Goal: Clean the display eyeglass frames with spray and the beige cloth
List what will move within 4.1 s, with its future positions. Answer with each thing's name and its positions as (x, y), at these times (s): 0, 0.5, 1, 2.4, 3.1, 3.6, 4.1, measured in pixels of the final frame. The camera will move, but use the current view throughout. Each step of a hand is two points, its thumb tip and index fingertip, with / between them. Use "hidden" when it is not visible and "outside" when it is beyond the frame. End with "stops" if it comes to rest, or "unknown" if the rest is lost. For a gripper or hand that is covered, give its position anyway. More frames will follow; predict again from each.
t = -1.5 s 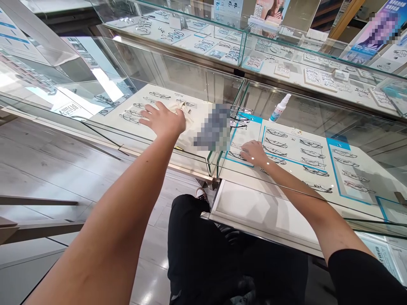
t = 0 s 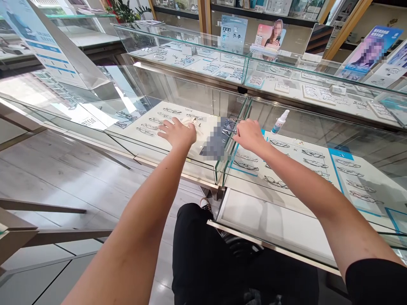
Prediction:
black-rimmed eyeglasses: (230, 132) (246, 210) (250, 162) (247, 148) (247, 146) stops
right hand: (237, 136)/(238, 139) (259, 215)/(262, 218) (255, 164)/(256, 166) (250, 150)/(250, 150) (249, 148)/(249, 151) (248, 149)/(248, 150) (248, 147)/(248, 146)

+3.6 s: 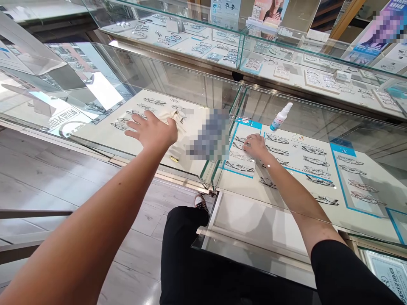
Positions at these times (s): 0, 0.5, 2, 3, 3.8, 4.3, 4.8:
beige cleaning cloth: (175, 122) (175, 122) (175, 122) (175, 122) (175, 122) (175, 122) (166, 122)
white drawer with glass flap: (262, 230) (262, 230) (262, 230) (262, 230) (262, 230) (262, 230) (277, 244)
dark thin-rimmed eyeglasses: (238, 119) (238, 119) (233, 120) (257, 153) (246, 132) stops
left hand: (169, 119)/(144, 114) (169, 118)/(144, 113) (173, 118)/(152, 114) (170, 117)/(147, 113) (168, 119)/(149, 116) (170, 116)/(149, 115) (160, 113)/(151, 111)
right hand: (244, 146)/(244, 146) (244, 143)/(243, 142) (230, 125)/(233, 122) (246, 158)/(247, 148) (242, 132)/(243, 136) (228, 144)/(229, 150) (228, 250)/(234, 231)

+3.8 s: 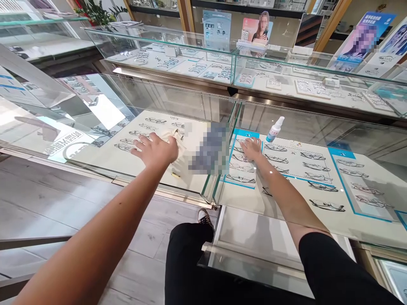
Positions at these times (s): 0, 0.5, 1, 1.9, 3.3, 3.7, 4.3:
beige cleaning cloth: (174, 142) (174, 142) (167, 141) (125, 153) stops
white drawer with glass flap: (267, 241) (267, 241) (282, 253) (270, 225) stops
left hand: (170, 137)/(151, 135) (171, 135)/(151, 134) (162, 133)/(153, 131) (202, 233)/(203, 232) unknown
right hand: (241, 143)/(243, 146) (228, 156)/(230, 162) (235, 269)/(241, 247) (290, 220)/(305, 194) (303, 233)/(312, 199) (304, 235)/(316, 200) (302, 224)/(323, 200)

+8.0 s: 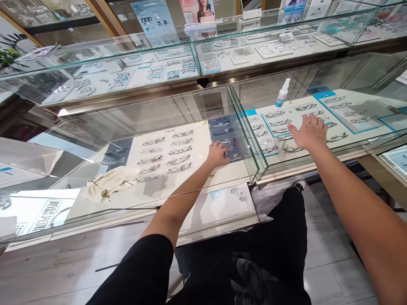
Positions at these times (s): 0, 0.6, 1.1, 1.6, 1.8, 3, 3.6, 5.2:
purple-toned eyeglasses: (231, 156) (232, 156) (231, 154) (236, 164) (240, 188) (235, 145) (233, 151) (227, 154)
dark-framed eyeglasses with tag: (229, 148) (229, 149) (230, 150) (235, 161) (239, 185) (235, 140) (233, 143) (225, 145)
left hand: (228, 159)/(227, 157) (229, 158)/(226, 157) (228, 158)/(227, 158) (230, 168)/(229, 169) (233, 193)/(232, 193) (227, 151)/(224, 149) (227, 153)/(225, 155) (225, 138)/(225, 140)

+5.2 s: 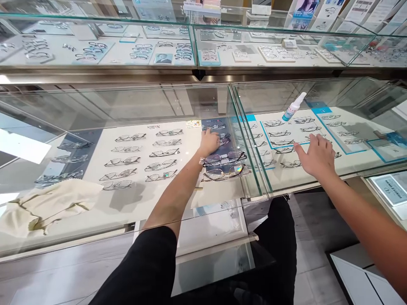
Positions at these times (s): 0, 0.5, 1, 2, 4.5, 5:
slim dark eyeglasses: (220, 141) (215, 149) (214, 170) (233, 144) (221, 145) (221, 145)
black oval eyeglasses: (218, 136) (214, 144) (213, 166) (233, 137) (220, 133) (220, 133)
left hand: (219, 142)/(219, 145) (223, 151)/(219, 149) (219, 186)/(215, 188) (224, 148)/(219, 149) unknown

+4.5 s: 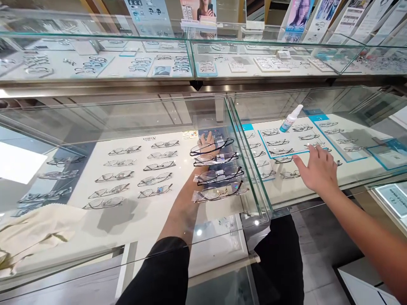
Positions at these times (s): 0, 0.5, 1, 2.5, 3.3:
thin dark metal eyeglasses: hidden hidden (204, 175) (214, 122) (214, 128)
right hand: (295, 154)/(310, 146) (292, 153)/(306, 145) (290, 148)/(303, 141) stops

